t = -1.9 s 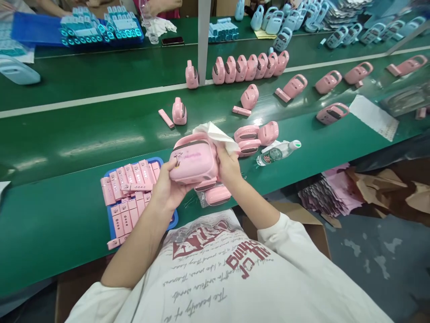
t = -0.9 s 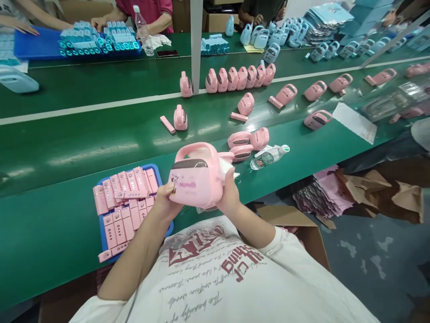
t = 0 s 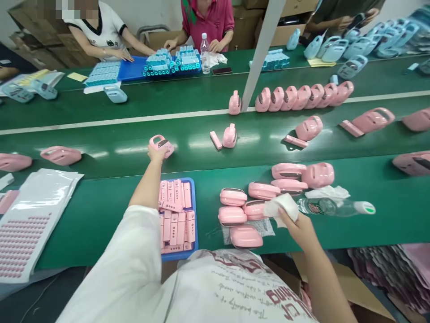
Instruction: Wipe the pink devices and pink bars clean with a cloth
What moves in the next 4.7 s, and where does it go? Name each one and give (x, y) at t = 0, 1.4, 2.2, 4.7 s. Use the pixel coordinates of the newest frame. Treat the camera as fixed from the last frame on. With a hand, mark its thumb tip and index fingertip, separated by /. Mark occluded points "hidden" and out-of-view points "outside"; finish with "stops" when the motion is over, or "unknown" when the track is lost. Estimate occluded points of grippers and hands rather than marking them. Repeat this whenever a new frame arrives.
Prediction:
white cloth: (281, 208) (266, 223) (261, 299) (256, 214)
pink device with handle: (161, 145) (195, 150) stops
pink bar: hidden (178, 215) (220, 304) (181, 149)
left hand: (168, 149)/(154, 142) (171, 227)/(170, 213) (197, 304)/(209, 250) unknown
right hand: (278, 211)/(281, 221) (271, 218)/(265, 211) outside/(233, 278) (260, 217)/(252, 208)

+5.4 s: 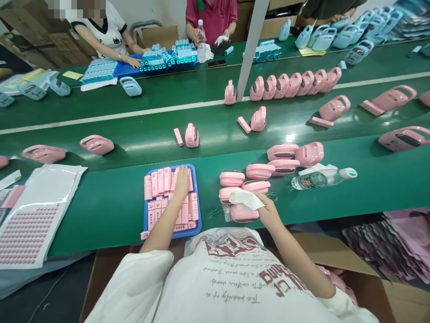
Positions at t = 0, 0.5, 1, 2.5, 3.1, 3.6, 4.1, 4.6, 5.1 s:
white cloth: (246, 199) (233, 187) (231, 182) (246, 187) (261, 188) (270, 193) (271, 186) (270, 186) (210, 199)
pink bar: hidden (208, 198) (233, 215) (255, 222) (217, 193) (178, 146) (164, 132) (179, 142) (179, 142)
pink device with handle: (232, 179) (232, 179) (232, 179) (232, 179) (232, 179) (232, 179) (232, 179) (223, 172) (197, 185)
left hand: (188, 177)/(188, 167) (200, 179)/(211, 177) (222, 186)/(224, 184) (237, 191)/(235, 184) (214, 182)/(208, 179) (181, 140)/(179, 142) (183, 139)/(177, 132) (217, 164)/(219, 162) (212, 171)/(204, 168)
right hand: (250, 200)/(243, 194) (240, 184)/(238, 177) (234, 194)/(226, 186) (234, 211)/(229, 201) (269, 185)/(267, 181) (275, 191)/(274, 186) (275, 184)/(275, 179) (276, 182)/(277, 178) (209, 226)/(203, 213)

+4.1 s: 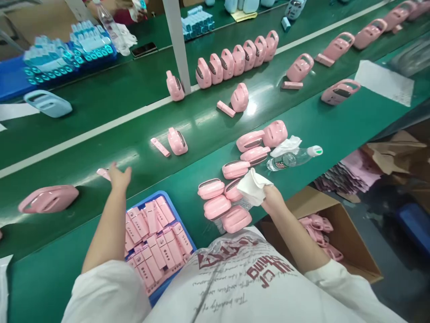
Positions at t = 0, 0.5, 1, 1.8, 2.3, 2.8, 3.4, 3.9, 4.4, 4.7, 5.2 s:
white cloth: (253, 187) (252, 189) (193, 264) (228, 261) (220, 274) (226, 206) (221, 192) (225, 199) (198, 233) (232, 196) (233, 185)
pink bar: (105, 174) (118, 210) stops
pink device with handle: (211, 188) (200, 190) (167, 282) outside (199, 278) (205, 284) outside (199, 301) (189, 250) (123, 210) (121, 167)
left hand: (138, 167)/(128, 160) (190, 185)/(191, 180) (180, 238)/(169, 233) (190, 275)/(184, 252) (184, 263)/(174, 228) (209, 250)/(184, 233) (221, 262)/(164, 245) (163, 234)/(182, 213) (175, 214)/(185, 207) (153, 192)/(129, 182) (142, 165)/(128, 169)
right hand: (255, 184)/(254, 178) (256, 184)/(255, 178) (205, 309)/(192, 284) outside/(191, 255) (216, 241)/(203, 225) (235, 225)/(212, 206) (243, 185)/(225, 180) (238, 199)/(221, 184) (204, 245)/(194, 241) (240, 198)/(232, 199) (238, 187)/(232, 183)

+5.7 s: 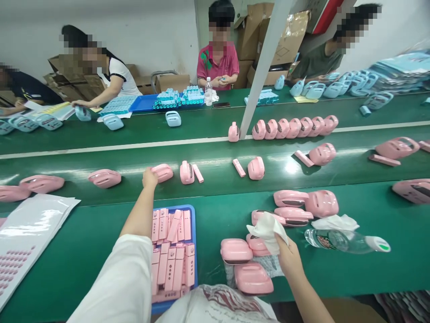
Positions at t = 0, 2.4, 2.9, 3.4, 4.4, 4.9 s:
white cloth: (268, 231) outside outside outside (268, 254) (253, 258)
pink device with handle: (161, 172) outside outside hidden hidden hidden
right hand: (271, 231)/(265, 228) outside/(372, 265) outside unknown

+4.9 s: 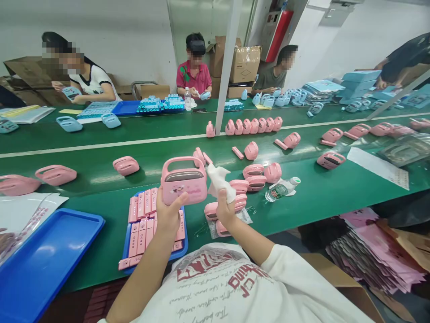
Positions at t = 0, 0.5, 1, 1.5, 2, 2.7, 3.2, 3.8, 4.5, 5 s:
white cloth: (220, 183) (220, 185) (214, 159) (189, 211) (195, 188) (199, 168) (176, 154) (191, 152) (234, 180) (225, 179)
pink device with handle: (183, 182) (190, 191) (188, 185) (190, 187) (192, 189) (197, 187) (168, 156) (177, 153) stops
pink device with handle: (126, 165) (126, 165) (126, 165) (126, 165) (126, 165) (126, 165) (149, 156) (180, 164) (206, 196) (206, 196)
pink bar: (164, 200) (164, 200) (164, 200) (164, 200) (164, 200) (164, 200) (164, 200) (164, 200) (170, 196) (175, 192)
left hand: (187, 192)/(172, 178) (183, 197)/(183, 180) (173, 179)/(187, 177) unknown
right hand: (219, 188)/(207, 177) (211, 193)/(202, 174) (222, 160)/(206, 157) (188, 223)/(176, 216) unknown

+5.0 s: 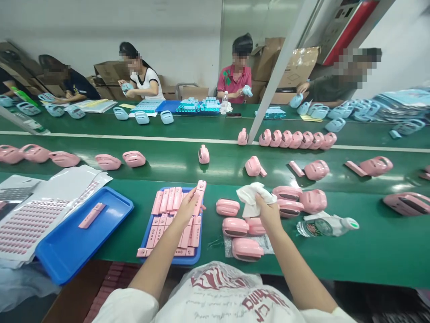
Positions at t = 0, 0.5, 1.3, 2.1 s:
white cloth: (254, 197) (236, 204) (260, 235) (279, 229)
pink bar: (199, 197) (222, 227) (278, 206) (207, 178)
left hand: (199, 193)/(199, 188) (208, 209)/(223, 212) (268, 209)/(268, 218) (208, 173)/(209, 176)
right hand: (254, 193)/(253, 190) (226, 211)/(223, 205) (260, 242)/(247, 231) (285, 220)/(281, 220)

